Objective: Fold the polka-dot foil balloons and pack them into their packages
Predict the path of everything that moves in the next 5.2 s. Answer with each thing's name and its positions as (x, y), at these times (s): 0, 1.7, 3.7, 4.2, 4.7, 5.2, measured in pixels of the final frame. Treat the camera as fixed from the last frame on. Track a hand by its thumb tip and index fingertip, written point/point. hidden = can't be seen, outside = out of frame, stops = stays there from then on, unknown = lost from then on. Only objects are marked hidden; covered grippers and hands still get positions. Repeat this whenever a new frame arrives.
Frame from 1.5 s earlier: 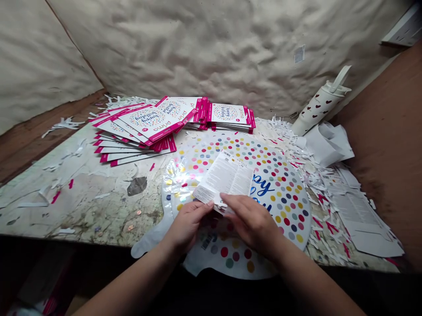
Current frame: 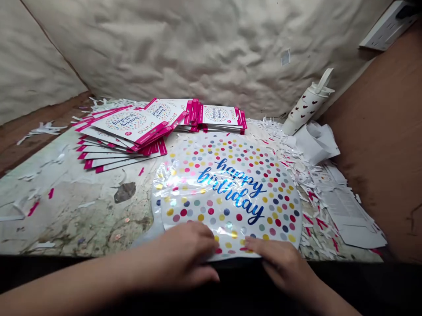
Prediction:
polka-dot happy birthday foil balloon: (228, 195) (230, 170) (185, 189) (180, 183) (295, 122) (220, 208)
left hand: (206, 248)/(214, 242) (179, 167)/(176, 172) (208, 217)/(208, 198) (163, 181)/(164, 185) (198, 221)/(201, 193) (210, 182)/(220, 177)
right hand: (265, 261)/(243, 251) (287, 178)/(285, 185) (193, 195)/(182, 176) (187, 190)/(186, 178) (293, 142)/(291, 144) (249, 224)/(236, 221)

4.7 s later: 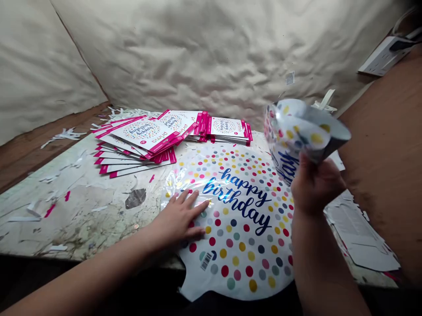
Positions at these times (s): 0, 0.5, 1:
polka-dot happy birthday foil balloon: (302, 139) (229, 218) (231, 218)
left hand: (206, 230)/(209, 202) (219, 192)/(228, 186) (239, 199)/(238, 178)
right hand: (302, 157)/(299, 159) (256, 236)/(244, 232) (271, 231)/(253, 220)

